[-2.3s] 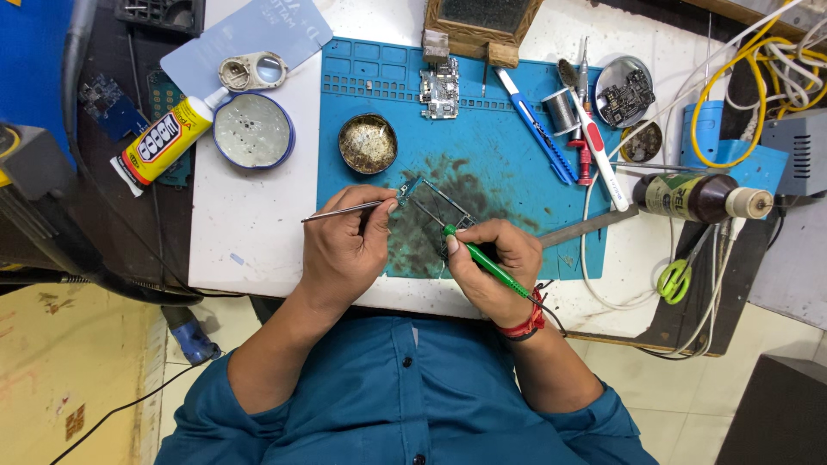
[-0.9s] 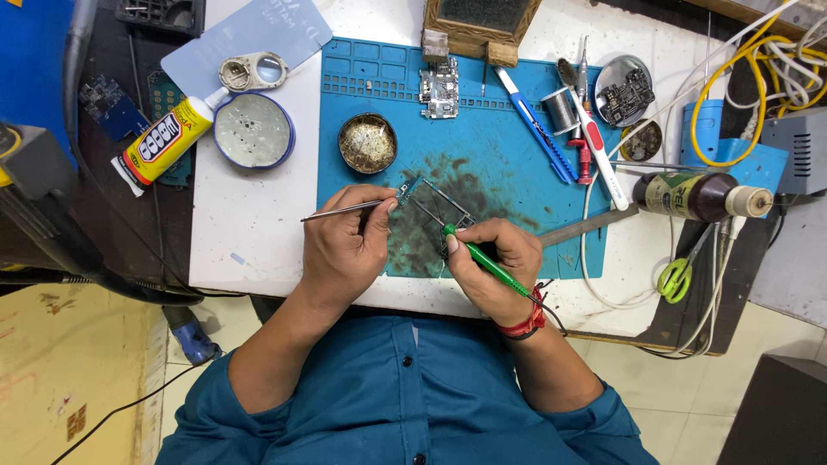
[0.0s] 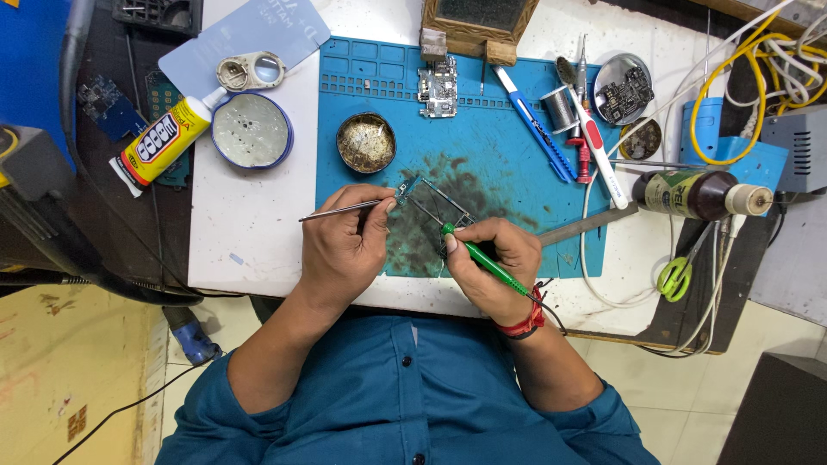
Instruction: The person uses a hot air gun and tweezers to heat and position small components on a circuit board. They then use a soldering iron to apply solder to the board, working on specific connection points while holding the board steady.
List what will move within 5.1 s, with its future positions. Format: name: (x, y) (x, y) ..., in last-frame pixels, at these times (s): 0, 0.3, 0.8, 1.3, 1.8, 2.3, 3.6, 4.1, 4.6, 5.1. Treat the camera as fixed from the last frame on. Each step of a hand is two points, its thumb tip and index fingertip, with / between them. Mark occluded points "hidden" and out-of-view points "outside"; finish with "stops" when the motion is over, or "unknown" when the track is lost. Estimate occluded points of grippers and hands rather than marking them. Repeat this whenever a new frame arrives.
metal tweezers: (348, 209) (347, 208) (348, 207) (348, 207) (341, 206) (327, 204) (218, 176) (217, 185) (350, 216) (356, 211)
left hand: (392, 200)/(390, 195) (391, 199)/(390, 194) (390, 200)/(389, 195) (391, 199)/(390, 194) (389, 200)/(389, 195) (381, 198)/(383, 184) (262, 153)/(250, 142) (263, 156)/(255, 147) (391, 203)/(392, 190) (395, 202)/(396, 193)
right hand: (450, 238)/(459, 235) (452, 236)/(462, 234) (451, 236)/(459, 235) (451, 237)/(460, 234) (464, 232)/(475, 228) (469, 229)/(477, 223) (453, 239)/(462, 234) (454, 241)/(462, 238) (465, 232)/(476, 229) (453, 236)/(465, 235)

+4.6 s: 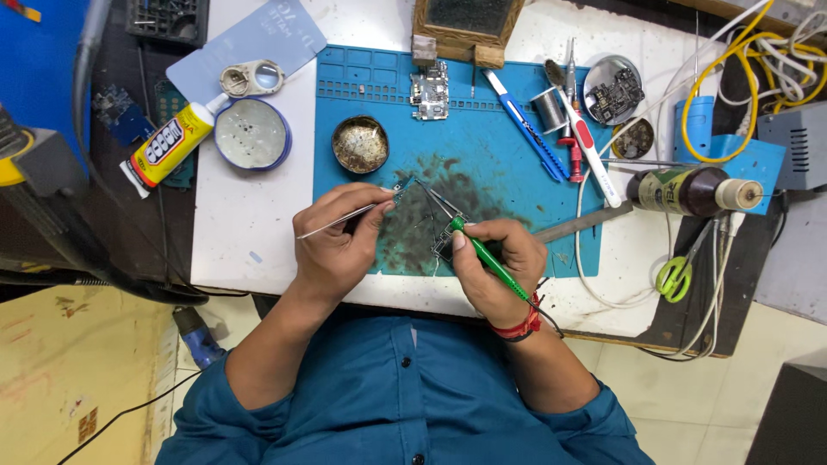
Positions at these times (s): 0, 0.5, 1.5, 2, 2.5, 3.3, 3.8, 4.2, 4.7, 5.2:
right hand: (460, 234)/(471, 230) (449, 238)/(459, 236) (444, 238)/(455, 236) (445, 239)/(454, 237) (444, 240)/(453, 238) (444, 240)/(453, 238) (445, 238)/(454, 236) (445, 240)/(453, 237) (454, 241)/(465, 235) (450, 241)/(462, 239)

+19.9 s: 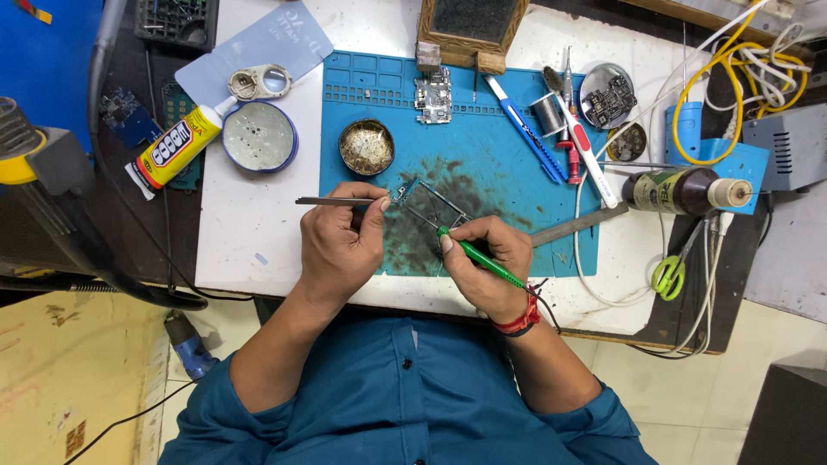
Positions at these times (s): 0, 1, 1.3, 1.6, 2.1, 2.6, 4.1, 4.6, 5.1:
green soldering iron: (469, 251) (475, 246) (474, 247) (470, 245) (470, 246) (469, 247) (471, 247) (482, 240) (492, 246)
right hand: (447, 238)/(455, 237) (454, 231)/(462, 230) (453, 233)/(461, 232) (450, 233)/(459, 232) (448, 233)/(456, 232) (447, 234)/(457, 234) (448, 232)/(458, 232) (465, 229)/(474, 222) (456, 273)/(476, 217)

